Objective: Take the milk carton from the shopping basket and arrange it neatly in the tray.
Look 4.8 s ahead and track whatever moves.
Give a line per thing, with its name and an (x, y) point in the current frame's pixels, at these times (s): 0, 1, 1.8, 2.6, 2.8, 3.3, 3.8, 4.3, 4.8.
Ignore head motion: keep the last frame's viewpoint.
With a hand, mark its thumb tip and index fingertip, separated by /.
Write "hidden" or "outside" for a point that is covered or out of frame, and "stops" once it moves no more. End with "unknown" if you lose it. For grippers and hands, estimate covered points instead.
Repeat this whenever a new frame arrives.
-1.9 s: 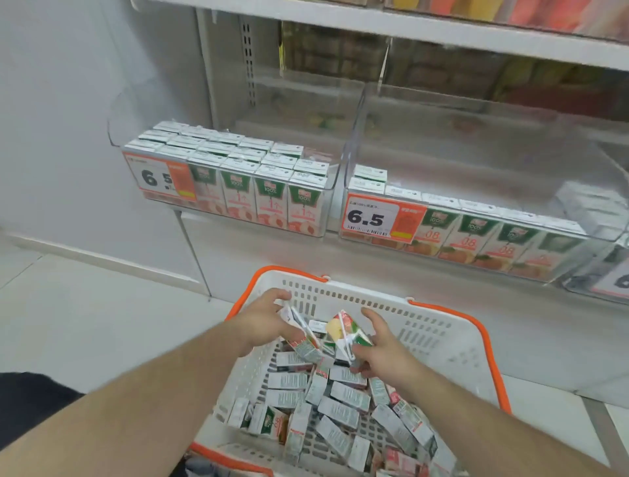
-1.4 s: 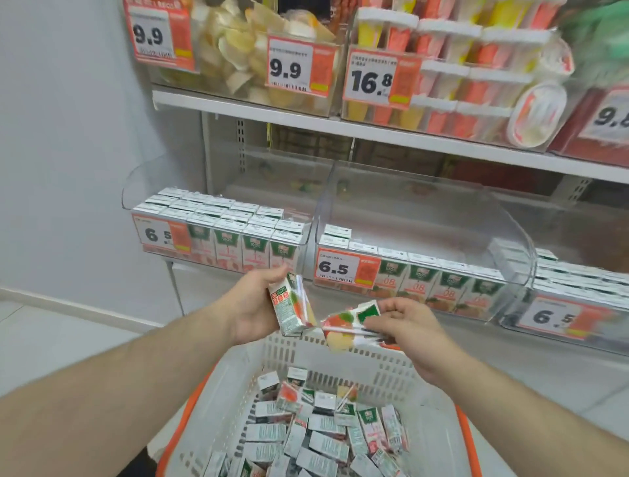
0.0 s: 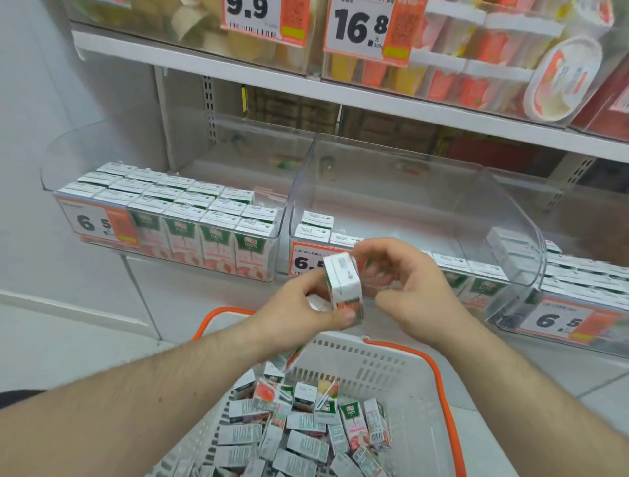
white and green apple drink carton: (344, 285) (392, 198) (348, 231) stops
white and green apple drink carton: (290, 352) (282, 243) (284, 250) (292, 251) (296, 267) (341, 258) (327, 252) (401, 212) (378, 235)
left hand: (357, 315)/(353, 278) (297, 239)/(290, 215) (304, 235)/(282, 210) (350, 277)/(305, 196) (349, 272)/(309, 206) (334, 287)/(324, 229) (321, 280)/(314, 246) (321, 260)/(309, 236) (325, 254)/(310, 240)
right hand: (377, 298)/(352, 253) (402, 186)/(399, 189) (352, 236)/(343, 245) (347, 233)/(341, 233) (335, 299)/(323, 260) (321, 303)/(330, 245) (352, 256)/(351, 235) (402, 188)/(406, 203) (374, 230)/(385, 225)

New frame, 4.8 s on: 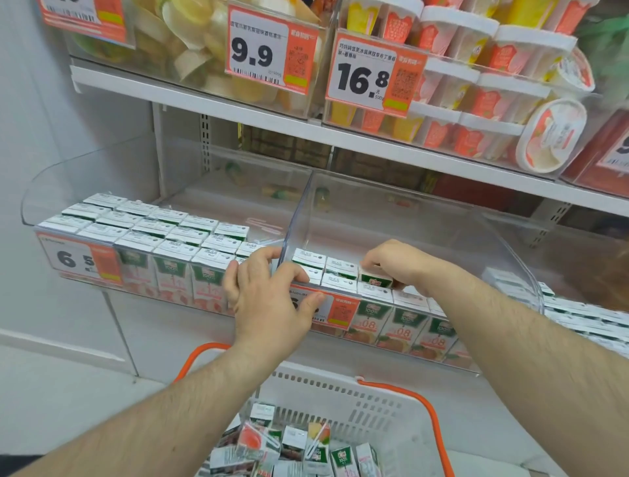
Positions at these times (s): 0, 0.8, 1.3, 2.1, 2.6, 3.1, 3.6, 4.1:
white and green apple drink carton: (317, 444) (317, 444) (317, 444) (317, 444) (317, 444) (324, 449) (339, 428) (374, 352)
white and green apple drink carton: hidden hidden hidden outside outside outside (253, 437) (261, 416)
left hand: (322, 295)/(307, 281) (327, 290)/(310, 276) (323, 324)/(309, 278) (249, 473)/(245, 452) outside outside (255, 379)/(268, 391) (329, 363)/(333, 326)
right hand: (372, 269)/(383, 266) (382, 268)/(373, 281) (378, 253)/(377, 254) (315, 422)/(312, 445) (309, 465)/(333, 448) (320, 456)/(336, 459) (366, 448)/(342, 407) (378, 353)/(376, 284)

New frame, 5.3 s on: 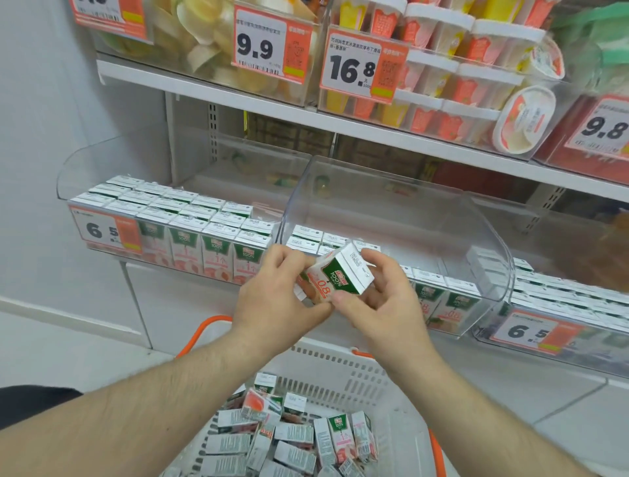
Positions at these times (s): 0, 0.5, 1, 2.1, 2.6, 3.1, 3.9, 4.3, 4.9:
white and green apple drink carton: (339, 274) (371, 265) (402, 248) (395, 257) stops
white and green apple drink carton: (301, 290) (319, 295) hidden (305, 311) (313, 294) (349, 281) (452, 237) (422, 260) (424, 262)
left hand: (334, 299)/(322, 275) (338, 299)/(342, 250) (305, 302)/(340, 245) (343, 276)/(322, 204) (322, 235)/(301, 221) (349, 312)/(338, 259) (338, 306)/(350, 250) (326, 305)/(347, 252) (326, 308)/(346, 249)
right hand: (328, 298)/(353, 251) (378, 240)/(380, 257) (396, 247)/(406, 252) (398, 230)/(409, 224) (290, 333)/(309, 270) (319, 314)/(351, 243) (455, 224)/(463, 213) (414, 254)/(413, 262) (393, 248)/(419, 247)

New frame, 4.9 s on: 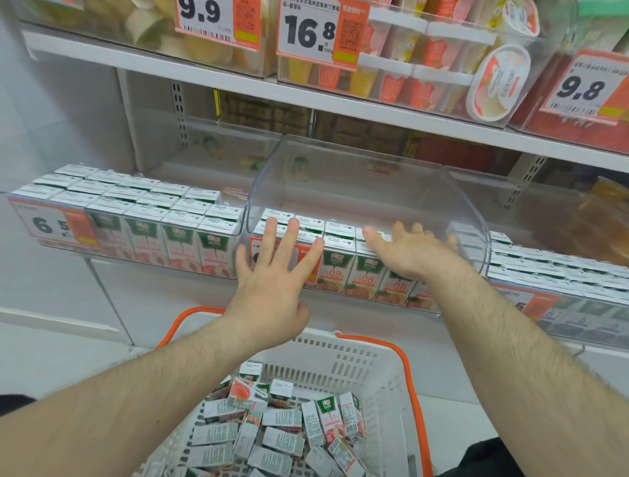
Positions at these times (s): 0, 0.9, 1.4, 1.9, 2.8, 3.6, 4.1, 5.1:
white and pink peach drink carton: (248, 392) (248, 392) (248, 392) (248, 392) (244, 391) (297, 347) (315, 311) (271, 260)
white and green apple drink carton: hidden outside outside outside (207, 460) (246, 341) (203, 302) (213, 304)
left hand: (300, 294)/(317, 230) (207, 441)/(205, 428) (218, 475)/(211, 417) outside/(203, 420) (211, 455)/(198, 436) (255, 314)/(254, 321) (234, 250)/(233, 279) (274, 280)/(287, 245)
right hand: (368, 228)/(397, 225) (285, 433)/(284, 410) (230, 463)/(228, 417) (257, 454)/(265, 441) (252, 429)/(258, 379) (282, 355)/(303, 303) (304, 298)/(332, 258) (264, 278)/(284, 232)

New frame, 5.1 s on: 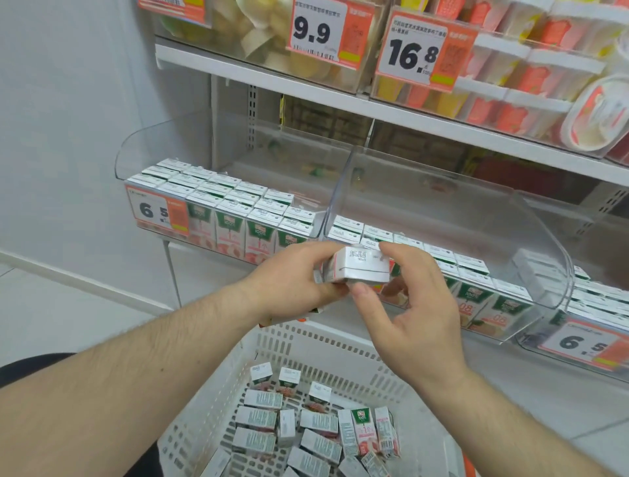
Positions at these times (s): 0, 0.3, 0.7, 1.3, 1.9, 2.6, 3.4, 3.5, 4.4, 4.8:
white and pink peach drink carton: (358, 267) (327, 257) (298, 160) (303, 206) stops
white and green apple drink carton: (313, 300) (299, 286) hidden hidden hidden (270, 241) (393, 245) (418, 252) (509, 275) (507, 275)
left hand: (359, 286)/(371, 254) (317, 274)/(343, 247) (260, 211)/(267, 201) (279, 222)/(274, 218) (278, 220)/(275, 213) (265, 182)/(285, 193) (373, 266)/(385, 231) (394, 269)/(406, 234) (432, 279)/(446, 247) (430, 281)/(446, 250)
right hand: (358, 282)/(379, 241) (317, 251)/(331, 232) (298, 139)/(309, 141) (293, 195)/(304, 203) (264, 154)/(293, 177) (271, 210)/(279, 204) (409, 249)/(425, 216) (436, 245)/(436, 220) (497, 267)/(497, 275) (472, 253)/(493, 265)

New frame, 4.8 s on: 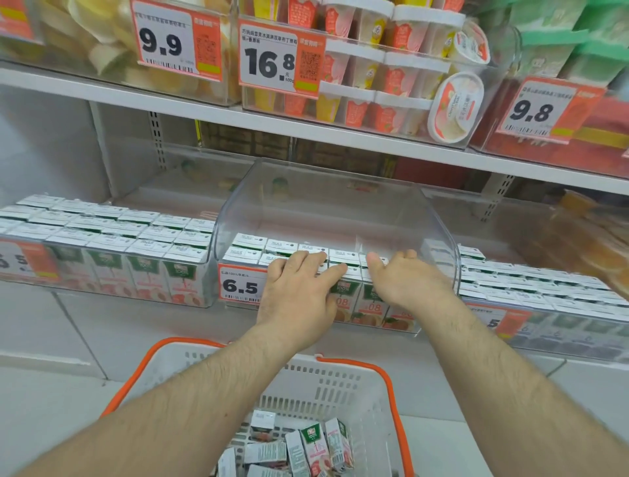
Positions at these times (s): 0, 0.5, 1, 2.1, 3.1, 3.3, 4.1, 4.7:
white and green apple drink carton: (226, 463) (226, 463) (226, 463) (253, 370) (283, 283) (276, 289) (290, 259) (255, 228)
white and green apple drink carton: hidden outside outside (182, 410) (185, 343) (184, 344) (160, 285) (161, 249)
left hand: (334, 288)/(346, 254) (203, 403)/(220, 372) (182, 475)/(173, 472) (204, 388)/(201, 372) (277, 315)/(272, 274) (280, 325)/(277, 260) (235, 279)/(232, 271) (213, 250)/(209, 258)
right hand: (373, 252)/(400, 260) (269, 370)/(264, 347) (239, 463)/(238, 425) (282, 378)/(261, 364) (278, 307)/(291, 242) (270, 315)/(281, 249) (297, 231)/(313, 252) (239, 231)/(261, 231)

